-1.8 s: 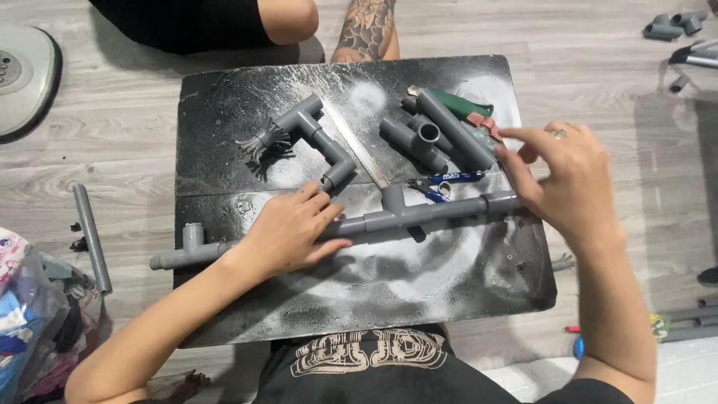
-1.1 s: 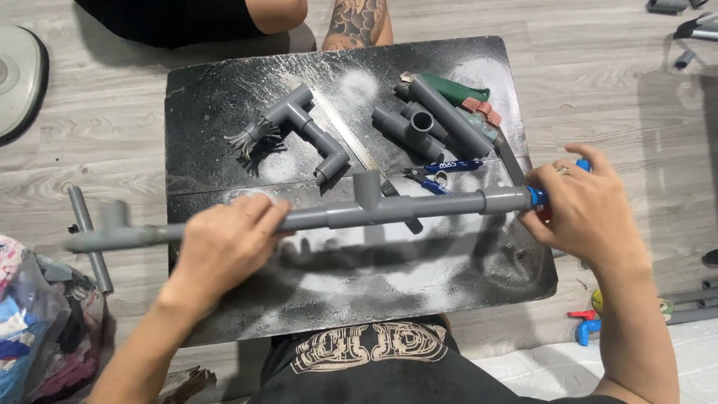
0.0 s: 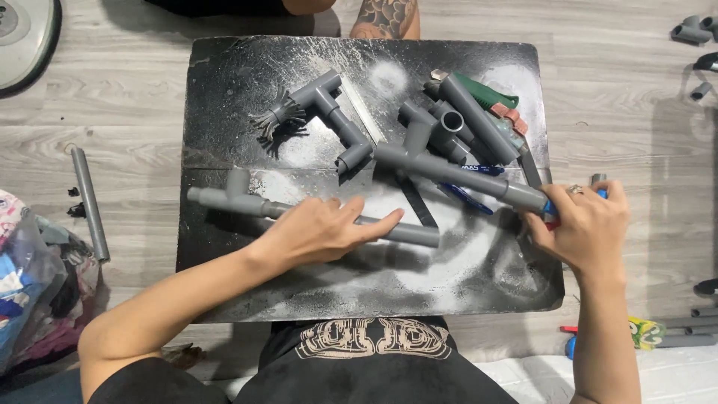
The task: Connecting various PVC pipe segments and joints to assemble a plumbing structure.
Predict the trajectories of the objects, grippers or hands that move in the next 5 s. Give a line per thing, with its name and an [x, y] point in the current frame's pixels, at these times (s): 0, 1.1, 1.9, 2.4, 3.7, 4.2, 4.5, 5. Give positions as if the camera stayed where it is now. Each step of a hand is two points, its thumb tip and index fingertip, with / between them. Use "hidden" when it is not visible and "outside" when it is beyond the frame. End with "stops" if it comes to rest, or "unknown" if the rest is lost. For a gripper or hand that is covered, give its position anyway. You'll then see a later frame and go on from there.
gray PVC tee with brass threaded insert: [232, 198] [251, 167] [239, 187] [236, 181] [253, 206] [239, 190] [264, 167] [427, 141]
short gray PVC pipe with stained end: [280, 211] [299, 181] [360, 184] [358, 190] [304, 218] [288, 201] [324, 203] [399, 225]
short gray PVC pipe with socket end: [398, 232] [412, 208] [451, 158] [437, 161] [425, 188] stops
plain gray PVC tee fitting: [409, 156] [398, 150] [398, 150] [396, 159] [380, 216] stops
short straight gray PVC pipe: [472, 180] [442, 174] [442, 174] [440, 181] hidden [430, 232] stops
gray PVC threaded coupler: [524, 199] hidden hidden hidden [492, 241] stops
blue plastic tap with red handle: [558, 208] [546, 223] [546, 223] [551, 219] [528, 246] [534, 244] stops
left hand: [362, 216]/[402, 211] [387, 211]/[381, 177] [366, 196]/[361, 169] [369, 195]/[367, 174] [381, 222]/[390, 211] [369, 218]/[372, 191] [387, 239]/[390, 234] [383, 243]/[386, 265]
right hand: [528, 204]/[542, 189] [427, 216]/[426, 190] [456, 172]/[465, 144] [439, 187]/[452, 149] [400, 242]/[397, 222] [429, 202]/[441, 182] [436, 173]/[456, 138] [406, 245]/[390, 193]

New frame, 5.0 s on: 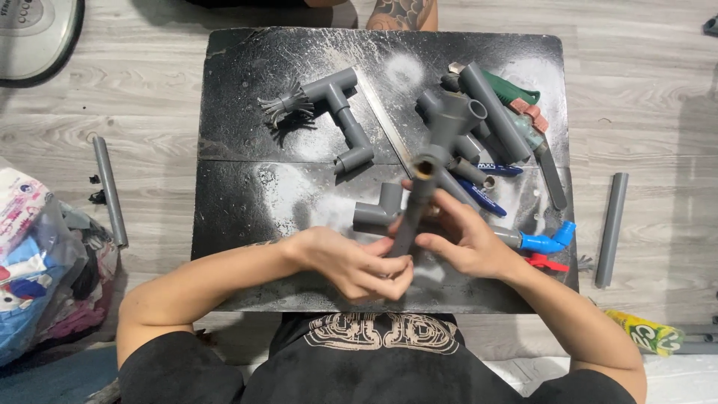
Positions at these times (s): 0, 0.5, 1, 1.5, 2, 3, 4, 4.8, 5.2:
gray PVC tee with brass threaded insert: [443, 135] [389, 163] [389, 207] [369, 170] [390, 153] [400, 121] stops
short gray PVC pipe with stained end: [412, 219] [441, 205] [428, 213] [454, 160] [446, 163] [454, 173] stops
plain gray PVC tee fitting: [384, 213] [384, 213] [384, 213] [384, 213] [384, 213] [390, 206] [296, 193] [388, 223] [376, 239]
short straight gray PVC pipe: [443, 227] [443, 227] [443, 227] [443, 227] [443, 227] [450, 229] [400, 196] [400, 166] [392, 197]
gray PVC threaded coupler: [506, 238] hidden hidden hidden hidden [502, 238] [457, 197] [464, 168] [429, 199]
blue plastic tap with red handle: [545, 245] [545, 245] [545, 245] [545, 245] [545, 245] [532, 246] [543, 196] [557, 169] [527, 190]
left hand: [395, 236]/[397, 259] [396, 195]/[414, 203] [380, 203]/[387, 183] [372, 183]/[364, 141] [386, 185]/[395, 128] [399, 241]/[416, 203] [385, 194]/[363, 177] [407, 246]/[422, 233] [385, 198]/[389, 176]
right hand: [418, 239]/[404, 187] [437, 218]/[429, 193] [423, 222]/[421, 196] [471, 172]/[460, 138] [457, 176]/[460, 147] [498, 265]/[515, 217] [452, 191]/[437, 173] [472, 163]/[464, 139] [445, 197]/[432, 179]

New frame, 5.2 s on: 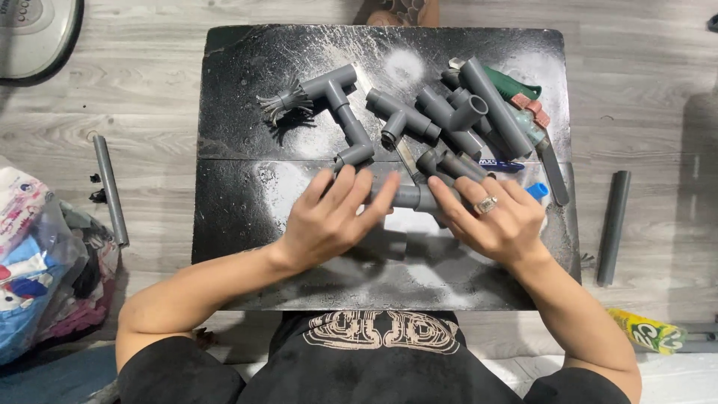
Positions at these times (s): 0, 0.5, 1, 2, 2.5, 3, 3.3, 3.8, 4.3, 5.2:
short straight gray PVC pipe: [395, 196] [391, 206] [377, 190] [392, 186] stops
gray PVC threaded coupler: [432, 199] [433, 208] [466, 162] [397, 213] [398, 213] [394, 233] [393, 247] [394, 212] [388, 224] [391, 215]
blue plastic tap with red handle: [535, 193] [538, 210] [574, 178] [450, 222] [443, 233] [438, 253] [430, 263] [444, 231] [441, 242] [441, 233]
left hand: [388, 197]/[392, 174] [383, 214]/[366, 200] [364, 199]/[355, 179] [383, 205]/[400, 199] [397, 227]/[419, 193] [401, 237]/[395, 214] [403, 265]/[391, 229] [393, 222]/[391, 202] [388, 230]/[384, 207] [381, 202]/[394, 193]
right hand: [449, 196]/[435, 178] [459, 199]/[431, 191] [466, 162]/[472, 138] [445, 245]/[449, 196] [431, 245]/[421, 202] [429, 255]/[417, 229] [422, 265]/[414, 245] [438, 237]/[426, 204] [435, 246]/[424, 216] [432, 238]/[420, 211]

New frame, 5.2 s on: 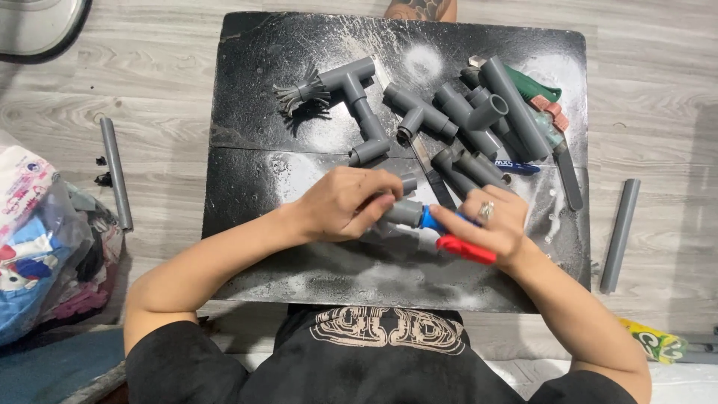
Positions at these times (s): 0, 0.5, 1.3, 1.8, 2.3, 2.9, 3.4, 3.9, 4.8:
gray PVC threaded coupler: [401, 212] [405, 207] [401, 206] [396, 205] [400, 192] [384, 212] [382, 221] [380, 220] [380, 228]
blue plastic tap with red handle: [451, 231] [456, 223] [455, 225] [453, 228] [463, 216] [443, 228] [446, 220] [447, 219] [451, 223]
left hand: [391, 198]/[404, 189] [395, 216]/[409, 190] [399, 214]/[405, 189] [397, 220]/[403, 187] [397, 202]/[423, 172] [416, 230]/[421, 202] [412, 219]/[418, 200] [413, 222]/[420, 199] [408, 232]/[418, 222]
right hand: [441, 236]/[430, 209] [437, 220]/[433, 196] [449, 236]/[435, 200] [445, 235]/[436, 203] [448, 215]/[449, 190] [434, 238]/[431, 207] [435, 225]/[435, 202] [429, 223]/[434, 201] [426, 236]/[428, 210]

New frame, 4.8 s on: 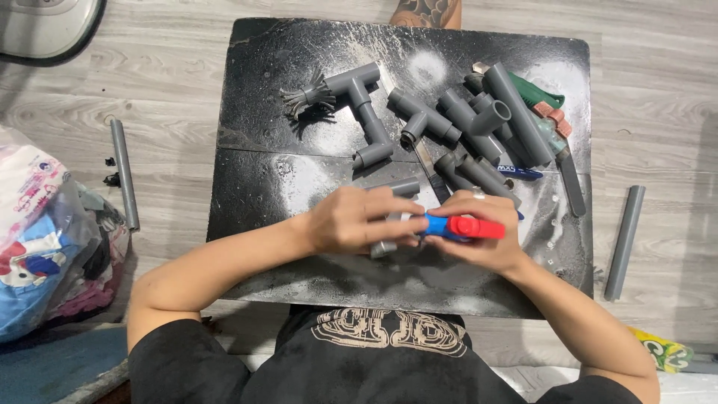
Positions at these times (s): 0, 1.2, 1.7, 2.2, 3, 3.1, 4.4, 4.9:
gray PVC threaded coupler: [384, 230] [379, 213] [376, 229] hidden hidden hidden [386, 241] [379, 241]
blue plastic tap with red handle: [454, 227] [444, 233] [445, 239] [452, 240] [449, 241] [450, 240] [446, 243] [454, 229]
left hand: [412, 234]/[422, 224] [416, 221]/[421, 203] [414, 235]/[420, 219] [414, 245]/[420, 243] [416, 236]/[422, 225] [416, 236]/[423, 227] stops
right hand: [430, 240]/[432, 213] [434, 240]/[433, 211] [430, 241]/[432, 218] [430, 255]/[430, 235] [431, 245]/[429, 221] stops

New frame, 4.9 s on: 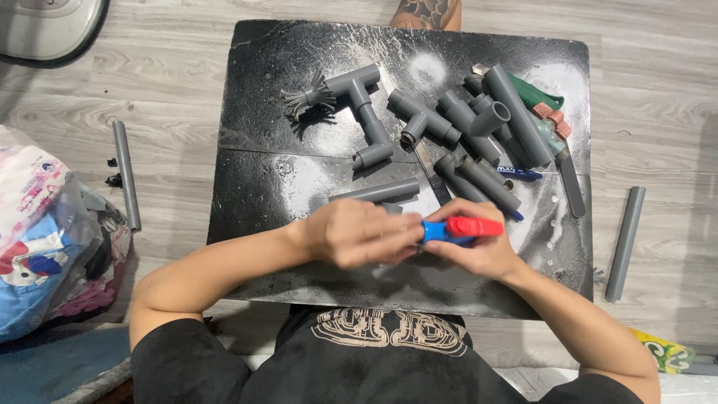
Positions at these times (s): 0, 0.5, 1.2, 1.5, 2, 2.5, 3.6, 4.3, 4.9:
gray PVC threaded coupler: [380, 241] [372, 242] [373, 233] [375, 240] [384, 242] [372, 221] hidden hidden [368, 248]
blue plastic tap with red handle: [454, 230] [447, 246] [443, 248] [443, 248] [448, 245] [437, 235] [446, 245] [449, 233] [436, 244]
left hand: [408, 240]/[424, 231] [415, 252]/[418, 235] [413, 240]/[422, 225] [413, 248]/[416, 231] [411, 246]/[424, 231] [418, 236]/[420, 210] [409, 246]/[418, 239] [414, 240]/[423, 226] [415, 246]/[416, 224]

